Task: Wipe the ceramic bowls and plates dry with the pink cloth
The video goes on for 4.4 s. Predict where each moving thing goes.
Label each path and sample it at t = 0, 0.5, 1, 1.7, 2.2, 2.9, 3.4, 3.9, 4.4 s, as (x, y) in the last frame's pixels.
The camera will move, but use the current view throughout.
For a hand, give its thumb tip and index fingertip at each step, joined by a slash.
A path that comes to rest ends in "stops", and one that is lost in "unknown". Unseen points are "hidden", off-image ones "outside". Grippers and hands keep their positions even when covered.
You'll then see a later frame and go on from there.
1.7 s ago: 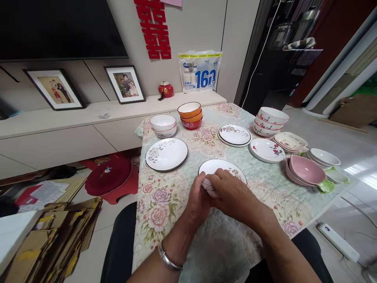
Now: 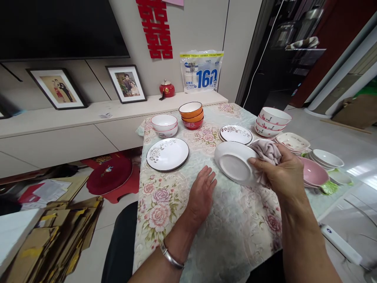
white floral plate with dark rim: (236, 164) (225, 174) (226, 188) (226, 191) (227, 192) (225, 188) (227, 192) stops
pink cloth: (266, 153) (252, 166) (225, 162) (217, 167) (224, 165) (220, 166) stops
left hand: (207, 172)/(209, 167) (217, 178)/(213, 164) (223, 182)/(220, 172) (226, 188)/(222, 175) (225, 189)/(221, 174) (221, 184)/(215, 169) (222, 186)/(218, 173) (223, 189)/(220, 176) (221, 191)/(220, 175)
right hand: (250, 157)/(257, 147) (241, 161)/(242, 153) (226, 161)/(222, 157) (218, 168)/(213, 166) (225, 164)/(222, 163) (222, 167)/(217, 162) (223, 167)/(218, 163) (221, 168)/(216, 166) (221, 167)/(216, 166)

